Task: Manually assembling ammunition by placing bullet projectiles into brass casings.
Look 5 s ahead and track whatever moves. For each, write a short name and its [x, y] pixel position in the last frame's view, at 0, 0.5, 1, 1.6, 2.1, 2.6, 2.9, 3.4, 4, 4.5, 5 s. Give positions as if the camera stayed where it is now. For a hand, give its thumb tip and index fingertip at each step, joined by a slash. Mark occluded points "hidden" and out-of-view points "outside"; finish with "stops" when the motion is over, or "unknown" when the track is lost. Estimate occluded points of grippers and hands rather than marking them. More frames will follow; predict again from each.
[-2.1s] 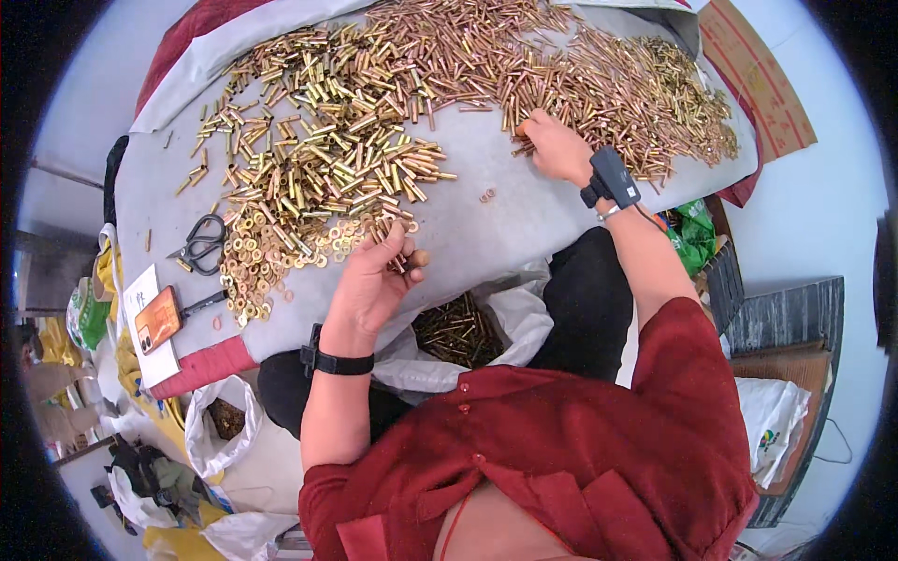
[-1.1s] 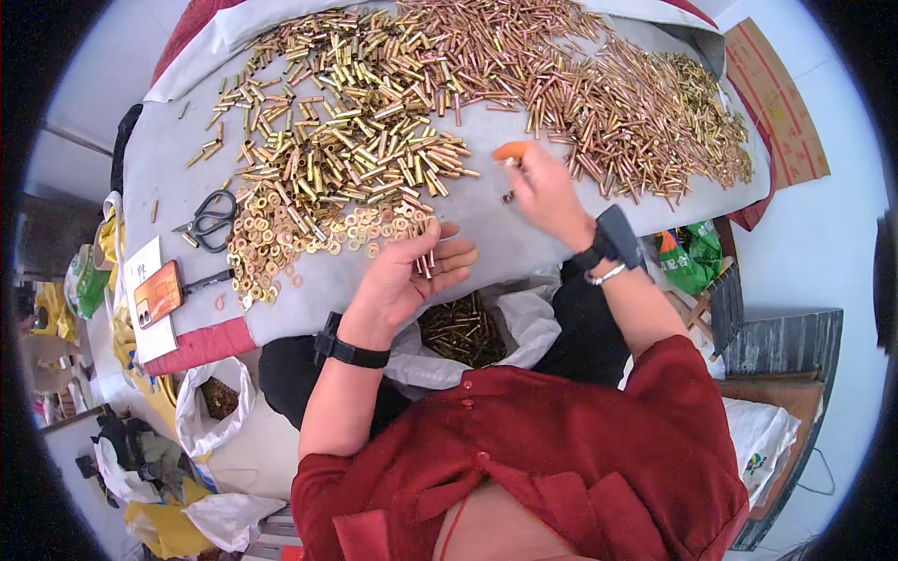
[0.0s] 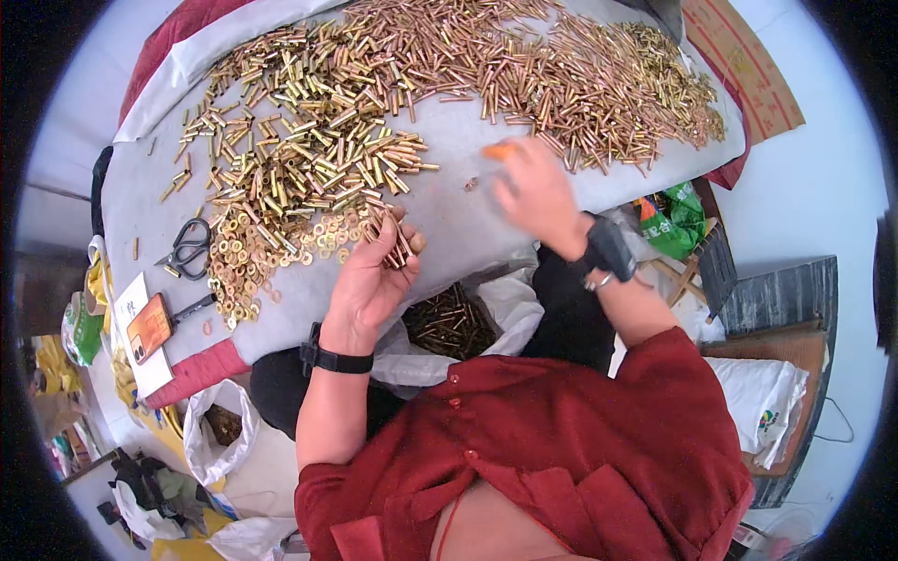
bundle of copper-colored metal pins: [389, 240] [386, 237] [381, 240] [383, 248] [385, 249] [391, 251] [394, 252] [441, 237] [419, 224] [416, 229] [423, 220]
left hand: [387, 225]/[400, 213] [381, 219]/[394, 213] [378, 220]/[391, 219] [392, 230]/[394, 226] [392, 229]/[393, 226] [404, 235]/[416, 226] [400, 227]/[419, 228] [442, 209]/[458, 212] [403, 184]/[426, 191] [403, 180]/[422, 189] [442, 209]/[440, 201]
right hand: [500, 180]/[493, 154] [544, 160]/[523, 136] [539, 147]/[524, 129] [532, 147]/[526, 132] [525, 135]/[525, 121] [531, 147]/[524, 140] [516, 140]/[511, 135] [519, 136]/[509, 118] [436, 226]/[418, 211] [426, 239]/[404, 217] [451, 257]/[407, 191]

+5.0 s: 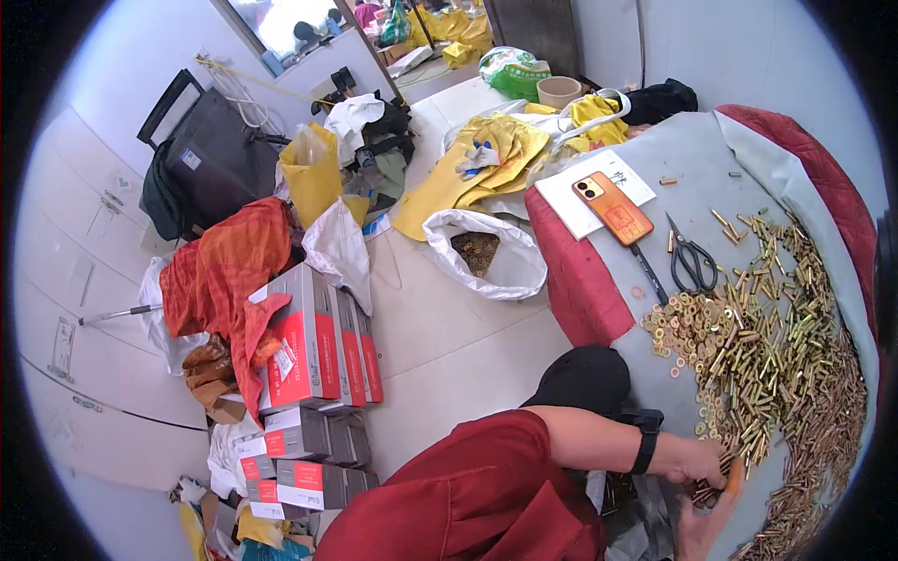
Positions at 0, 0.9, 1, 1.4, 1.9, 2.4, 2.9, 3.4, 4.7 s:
bundle of copper-colored metal pins: [716, 477] [703, 489] [693, 508] [697, 482] [695, 465] [688, 480] [700, 481] [698, 490] [704, 485]
left hand: [723, 489]/[727, 485] [693, 517]/[709, 506] [672, 523]/[686, 522] [696, 492]/[699, 496] [702, 473]/[700, 473] [709, 474]/[702, 479] [717, 478]/[711, 488] [716, 491]/[701, 503] [722, 483]/[721, 486]
right hand: [685, 502]/[740, 463] [685, 503]/[722, 471] [684, 501]/[719, 474] [685, 495]/[729, 469] [763, 505]/[773, 488] [762, 496]/[768, 486] [735, 499]/[742, 483] [706, 501]/[717, 491] [750, 511]/[768, 504]

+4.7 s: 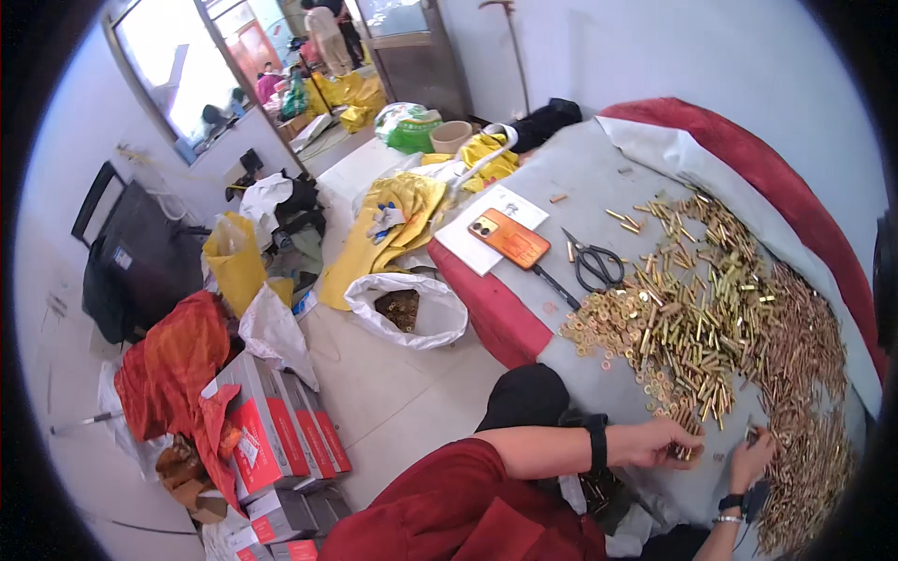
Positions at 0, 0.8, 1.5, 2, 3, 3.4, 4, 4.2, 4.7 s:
bundle of copper-colored metal pins: [682, 443] [658, 424] [671, 464] [674, 459] [677, 444] [670, 412] [669, 425] [664, 427] [662, 421]
left hand: [699, 434]/[700, 437] [673, 426]/[677, 424] [693, 449]/[686, 465] [696, 465]/[685, 475] [696, 427]/[696, 435] [687, 400]/[684, 410] [681, 428]/[687, 421] [679, 425]/[681, 424] [678, 417]/[676, 422]
right hand: [748, 443]/[764, 429] [734, 467]/[740, 464] [697, 477]/[696, 475] [687, 473]/[693, 473] [748, 453]/[756, 452] [739, 438]/[741, 440] [708, 446]/[714, 445] [703, 440]/[711, 432] [736, 421]/[742, 412]

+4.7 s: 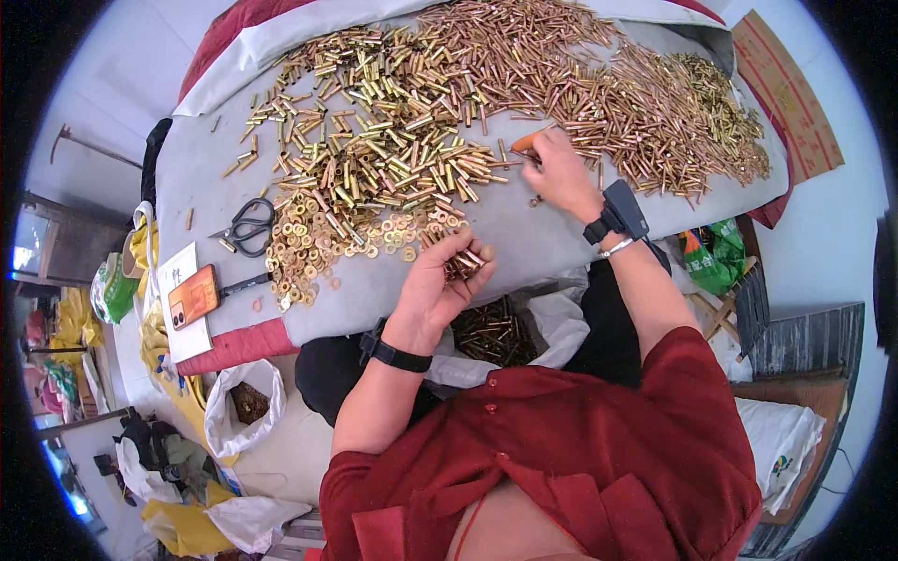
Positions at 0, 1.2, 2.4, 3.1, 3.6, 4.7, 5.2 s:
bundle of copper-colored metal pins: [452, 252] [462, 263] [497, 239] [490, 232] [481, 245] [507, 295] [535, 338]
left hand: [461, 233]/[466, 236] [475, 246]/[486, 242] [505, 215]/[509, 225] [477, 196]/[496, 204] [508, 247]/[507, 248] [532, 284]/[533, 279] [558, 326]/[556, 336]
right hand: [533, 161]/[530, 149] [528, 209]/[519, 185] [543, 162]/[534, 151] [491, 256]/[485, 219] [466, 290]/[437, 223] [502, 323]/[468, 271] [529, 349]/[504, 314]

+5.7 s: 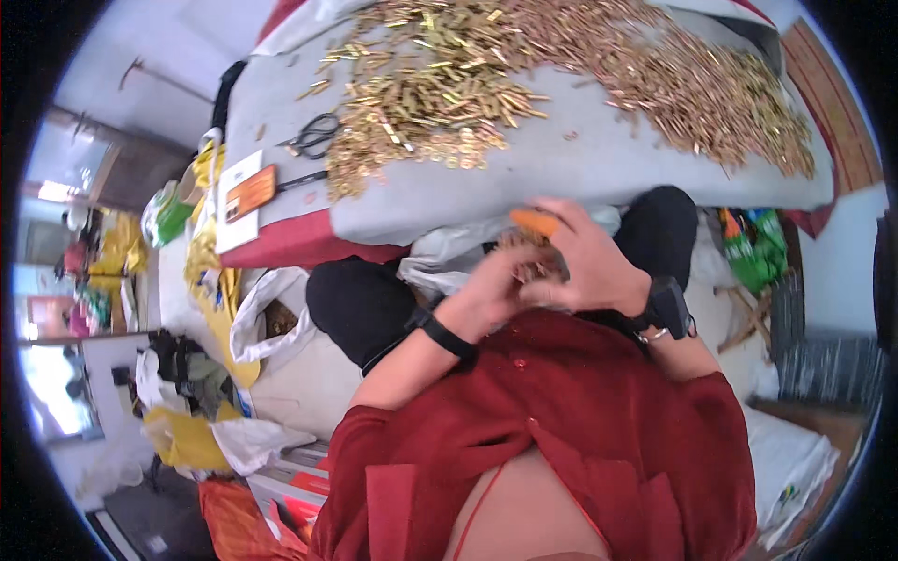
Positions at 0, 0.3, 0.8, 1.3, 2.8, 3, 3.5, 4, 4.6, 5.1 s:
bundle of copper-colored metal pins: [533, 258] [471, 215] [475, 221] [475, 220] [457, 173] [459, 170] [478, 183] [477, 186] [479, 191] [462, 180]
brass tube: hidden hidden hidden hidden hidden [543, 122] [526, 152] [526, 152] [515, 174] [509, 176]
left hand: [545, 250]/[554, 247] [486, 207]/[492, 209] [492, 217]/[494, 215] [489, 215]/[493, 216] [468, 160]/[475, 161] [474, 165]/[478, 163] [496, 175]/[500, 178] [503, 187]/[501, 186] [506, 190]/[505, 186] [488, 179]/[483, 173]
right hand: [533, 285]/[526, 220] [656, 282]/[654, 242] [809, 502]/[797, 448] unknown

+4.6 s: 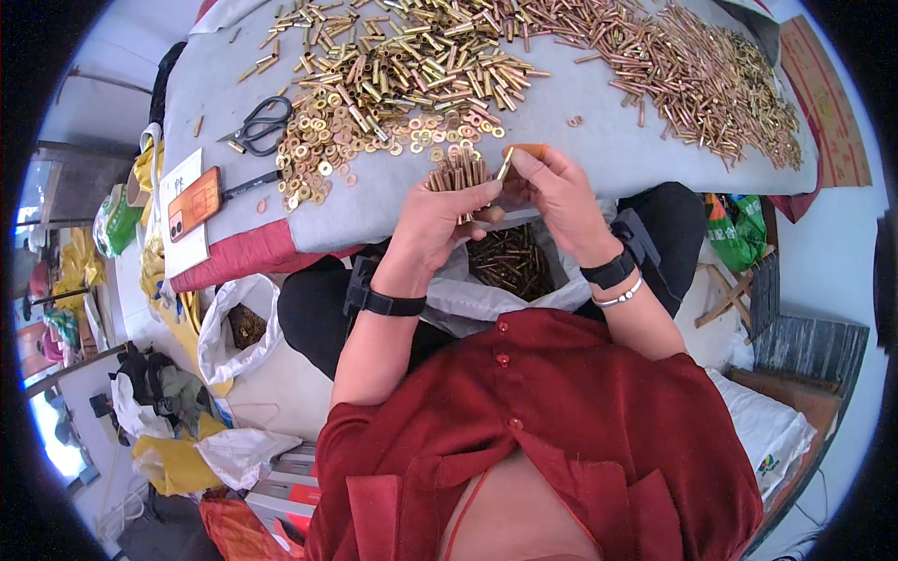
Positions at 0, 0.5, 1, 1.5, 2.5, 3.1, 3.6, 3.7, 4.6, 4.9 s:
bundle of copper-colored metal pins: [460, 185] [439, 172] [453, 176] [451, 169] [463, 171] [465, 170] [463, 178] [460, 174] [453, 174] [496, 205]
small brass washer: hidden [487, 128] [491, 159] [497, 151] [505, 160] [512, 164] [513, 161] [510, 157] [502, 160] hidden
left hand: [495, 185]/[491, 178] [472, 172]/[464, 162] [488, 186]/[480, 174] [486, 171]/[475, 164] [495, 176]/[483, 167] [504, 179]/[493, 169] [504, 182]/[491, 173] [502, 178]/[489, 169] [491, 178]/[480, 171] [526, 217]/[513, 211]
right hand: [518, 159]/[507, 154] [503, 138]/[511, 128] [499, 158]/[502, 152] [574, 124]/[576, 111] [522, 162]/[511, 145] [530, 155]/[518, 139] [512, 147]/[517, 144] [521, 148]/[508, 137] [565, 164]/[537, 171] [632, 110]/[648, 110]

